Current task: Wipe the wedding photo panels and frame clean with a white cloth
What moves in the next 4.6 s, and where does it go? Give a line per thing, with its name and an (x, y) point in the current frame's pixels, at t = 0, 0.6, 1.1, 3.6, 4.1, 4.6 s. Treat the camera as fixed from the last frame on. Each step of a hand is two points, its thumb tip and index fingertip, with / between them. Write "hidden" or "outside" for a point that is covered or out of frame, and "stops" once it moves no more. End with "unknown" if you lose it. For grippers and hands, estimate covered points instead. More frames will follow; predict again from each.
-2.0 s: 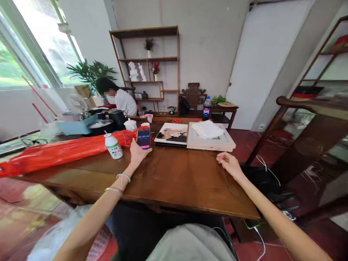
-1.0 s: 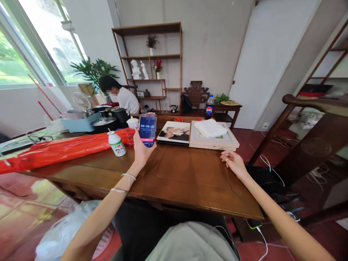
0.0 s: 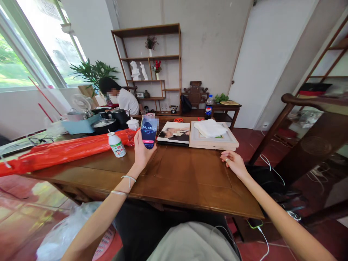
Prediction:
smartphone: (149, 132) (148, 141) (151, 140) (148, 147) stops
left hand: (155, 144)/(140, 129) (154, 149)/(144, 144) (156, 146)/(146, 139) (167, 134)/(166, 131) (165, 134)/(160, 136) unknown
right hand: (222, 156)/(222, 154) (222, 157)/(222, 154) (222, 156)/(222, 154) (227, 149)/(227, 147) (225, 134)/(226, 132) (236, 134)/(236, 131)

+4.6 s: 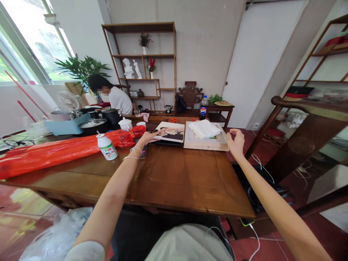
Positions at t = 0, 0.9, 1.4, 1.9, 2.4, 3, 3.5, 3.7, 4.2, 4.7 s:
white wedding photo panel: (168, 134) (165, 138) (189, 169) (190, 173) (190, 170) stops
right hand: (229, 135)/(230, 132) (213, 134)/(204, 139) (209, 157)/(210, 151) (208, 160)/(212, 152) (208, 159)/(212, 155) (207, 156)/(213, 157) (212, 147)/(214, 147) (205, 138)/(206, 131) (201, 137)/(202, 130) (212, 127)/(212, 120)

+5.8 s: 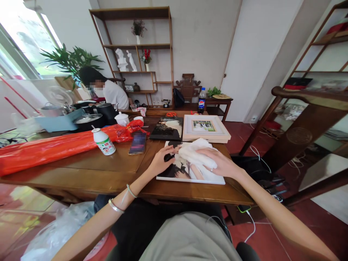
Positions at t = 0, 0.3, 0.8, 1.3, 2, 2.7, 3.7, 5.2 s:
white cloth: (197, 154) (201, 155) (201, 151) (224, 140) (220, 138) (208, 152) (205, 152) (206, 156)
right hand: (208, 166)/(196, 151) (221, 163)/(205, 159) (194, 158)/(191, 156) (236, 137)/(232, 130) (225, 153)/(225, 155) (208, 162)/(202, 156) (209, 158)/(202, 156) (200, 165)/(199, 162)

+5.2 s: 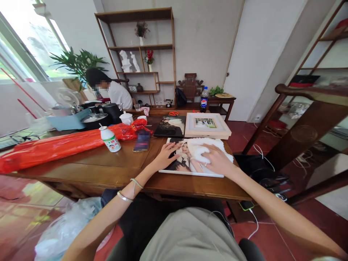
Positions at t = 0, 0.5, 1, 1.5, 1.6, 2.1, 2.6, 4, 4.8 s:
white cloth: (208, 152) (202, 158) (204, 149) (203, 150) (208, 147) (200, 155) (195, 163) (189, 169) (203, 164)
right hand: (202, 161)/(201, 158) (203, 176)/(198, 171) (199, 162)/(197, 158) (200, 159)/(199, 156) (202, 155)/(201, 152) (201, 170)/(196, 166) (193, 177)/(189, 171) (181, 185)/(180, 180) (201, 178)/(196, 176)

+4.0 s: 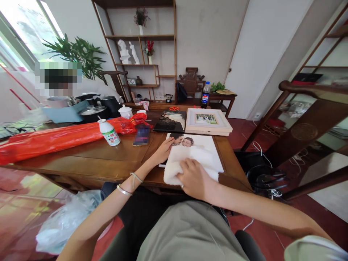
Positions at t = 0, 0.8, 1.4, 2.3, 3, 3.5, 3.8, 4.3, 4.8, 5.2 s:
white cloth: (190, 164) (204, 160) (195, 155) (184, 133) (188, 158) (194, 145) (201, 152) (202, 151) (210, 142) (200, 153)
right hand: (182, 179)/(182, 175) (202, 173)/(197, 171) (198, 170)/(189, 166) (181, 133)/(183, 135) (181, 173)/(179, 168) (194, 158)/(186, 154) (209, 164)/(197, 163) (208, 166)/(200, 166) (206, 151)/(203, 149) (198, 166)/(192, 162)

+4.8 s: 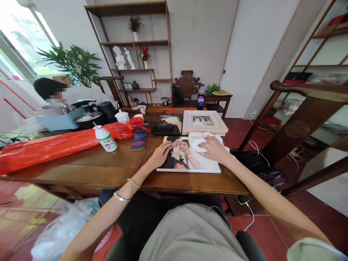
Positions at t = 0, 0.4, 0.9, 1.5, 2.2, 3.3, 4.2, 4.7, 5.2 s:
white cloth: (206, 143) (196, 154) (207, 151) (206, 151) (202, 153) (204, 143) (198, 149) (199, 143) (190, 166)
right hand: (202, 152)/(200, 150) (195, 167)/(189, 164) (204, 156)/(203, 154) (210, 163)/(202, 162) (201, 166)/(199, 165) (205, 149)/(205, 149) (197, 160)/(196, 158) (192, 151)/(194, 148) (184, 185)/(184, 177)

